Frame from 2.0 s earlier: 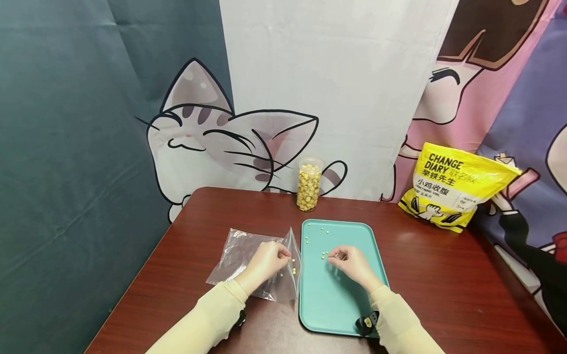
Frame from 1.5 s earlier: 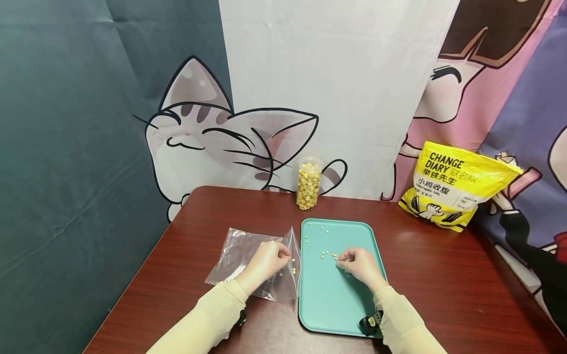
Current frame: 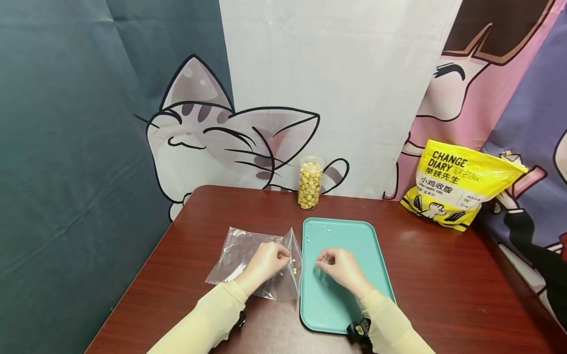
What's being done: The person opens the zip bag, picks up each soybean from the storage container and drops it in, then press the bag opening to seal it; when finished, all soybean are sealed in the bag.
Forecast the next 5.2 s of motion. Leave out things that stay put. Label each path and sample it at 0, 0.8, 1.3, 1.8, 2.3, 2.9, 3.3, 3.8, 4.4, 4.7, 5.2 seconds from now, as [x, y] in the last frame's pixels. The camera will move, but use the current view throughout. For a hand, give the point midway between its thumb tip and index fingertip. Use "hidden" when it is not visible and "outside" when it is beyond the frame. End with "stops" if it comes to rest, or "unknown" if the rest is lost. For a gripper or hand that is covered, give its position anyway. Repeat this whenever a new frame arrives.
soybean: [317, 264] [300, 267] hidden hidden hidden hidden hidden hidden hidden hidden hidden
soybean: [337, 259] [337, 259] [337, 259] [337, 259] [337, 259] [337, 259] [337, 261] [325, 264] [305, 268] [301, 269] hidden
right hand: [317, 265] [301, 270] [312, 267] [329, 261] [343, 260] [339, 263] [339, 264] [327, 266] [305, 271] [301, 272] [316, 266]

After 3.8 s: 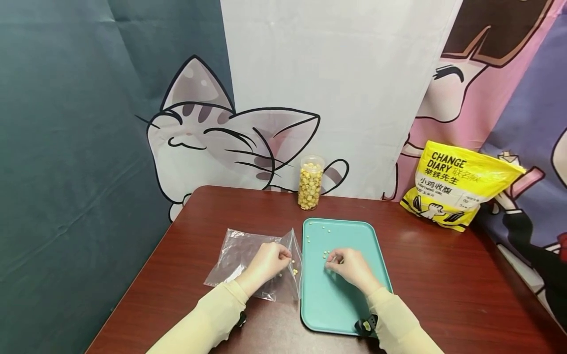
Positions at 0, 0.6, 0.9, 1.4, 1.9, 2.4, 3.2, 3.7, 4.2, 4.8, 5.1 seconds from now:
soybean: [326, 265] [306, 268] [302, 270] hidden hidden hidden hidden hidden hidden hidden hidden
soybean: [337, 256] [337, 256] [337, 256] [337, 256] [337, 256] [337, 256] [336, 257] [335, 259] [316, 262] [305, 263] hidden
right hand: [328, 266] [306, 271] [302, 272] [317, 266] [336, 262] [339, 262] [339, 261] [339, 261] [318, 263] [306, 266] [318, 262]

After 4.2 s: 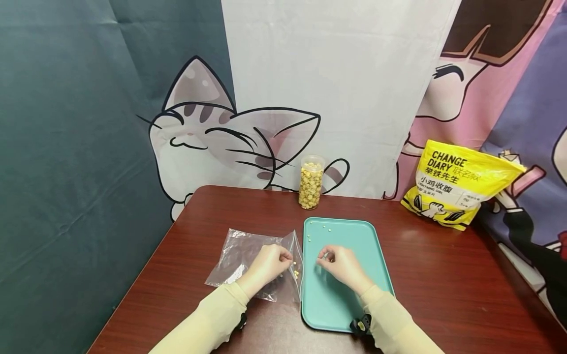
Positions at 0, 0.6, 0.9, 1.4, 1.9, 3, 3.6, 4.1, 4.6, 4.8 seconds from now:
soybean: [317, 261] [306, 262] hidden hidden hidden hidden hidden hidden hidden hidden
soybean: hidden hidden hidden hidden [338, 254] [331, 256] [306, 261] hidden hidden hidden
right hand: [318, 262] [307, 265] [319, 261] [339, 254] [339, 255] [332, 258] [307, 264] [309, 263] [322, 260] [330, 258]

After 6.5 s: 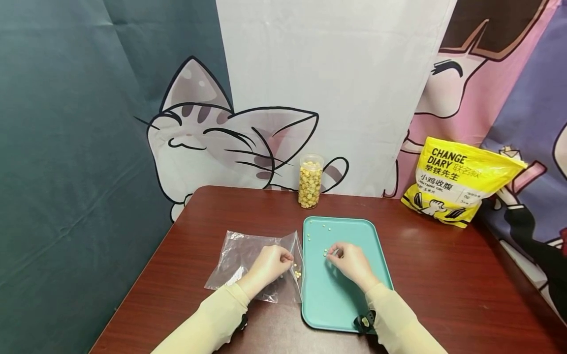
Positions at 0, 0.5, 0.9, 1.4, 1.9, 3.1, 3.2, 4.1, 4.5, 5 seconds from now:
soybean: [327, 256] [310, 260] [304, 263] hidden hidden hidden hidden hidden hidden hidden
right hand: [328, 258] [310, 263] [304, 265] [304, 264] [322, 255] [329, 254] stops

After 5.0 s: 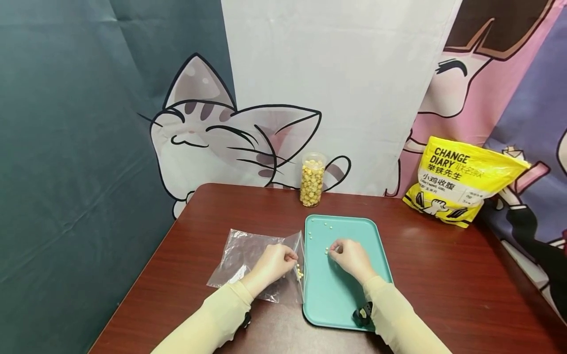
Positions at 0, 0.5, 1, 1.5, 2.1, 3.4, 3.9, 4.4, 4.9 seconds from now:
soybean: [329, 252] [312, 258] [305, 260] hidden hidden hidden hidden hidden hidden
soybean: [326, 253] hidden hidden hidden [326, 252] [316, 258] [300, 267] hidden hidden
right hand: [330, 254] [311, 260] [305, 262] [321, 254] [328, 252] [316, 260] [300, 268] [305, 264] [325, 256]

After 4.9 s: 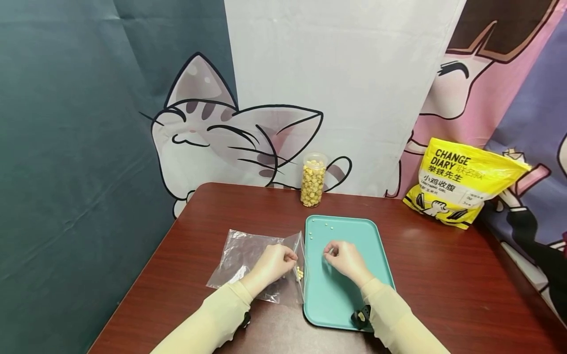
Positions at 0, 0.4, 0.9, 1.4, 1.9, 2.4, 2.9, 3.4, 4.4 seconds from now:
soybean: [326, 248] [326, 248] [326, 248] [324, 249] [325, 251] [317, 255] [306, 262] hidden hidden
right hand: [326, 256] [331, 255] [326, 251] [325, 252] [326, 253] [318, 256] [305, 264] [307, 259] [332, 241]

